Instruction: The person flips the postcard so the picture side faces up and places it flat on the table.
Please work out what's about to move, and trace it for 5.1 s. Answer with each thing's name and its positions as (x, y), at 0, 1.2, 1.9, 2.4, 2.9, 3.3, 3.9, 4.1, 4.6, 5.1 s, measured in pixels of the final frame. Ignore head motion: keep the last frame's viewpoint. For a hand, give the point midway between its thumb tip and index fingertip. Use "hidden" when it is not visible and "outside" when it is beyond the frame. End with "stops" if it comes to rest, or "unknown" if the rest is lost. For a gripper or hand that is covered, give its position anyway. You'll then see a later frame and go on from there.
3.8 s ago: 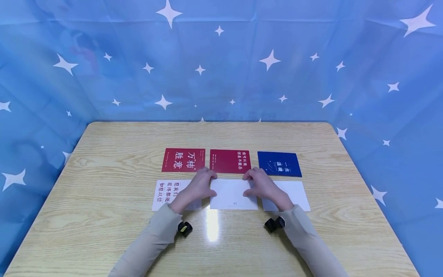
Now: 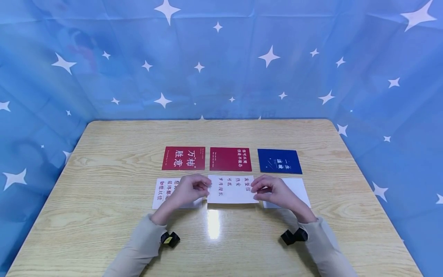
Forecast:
left hand: (215, 190) (218, 193) (232, 184) (263, 183) (276, 186) (275, 189) (275, 187) (276, 186) (273, 182) (274, 182)
right hand: (258, 195) (257, 198) (265, 189) (285, 183) (300, 182) (302, 185) (301, 186) (302, 186) (305, 186) (313, 194)

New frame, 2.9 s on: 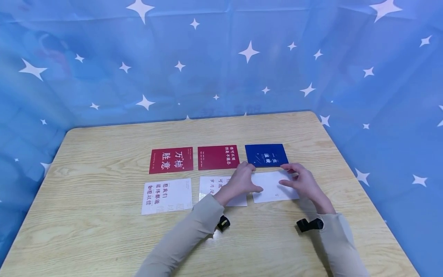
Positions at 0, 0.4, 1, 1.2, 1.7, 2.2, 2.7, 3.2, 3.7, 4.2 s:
left hand: (265, 180) (264, 184) (263, 182) (264, 180) (261, 177) (262, 177) (264, 178) (263, 185) (265, 187) (266, 190)
right hand: (287, 175) (289, 178) (288, 178) (289, 178) (292, 178) (300, 185) (308, 185) (311, 186) (306, 188) (303, 190)

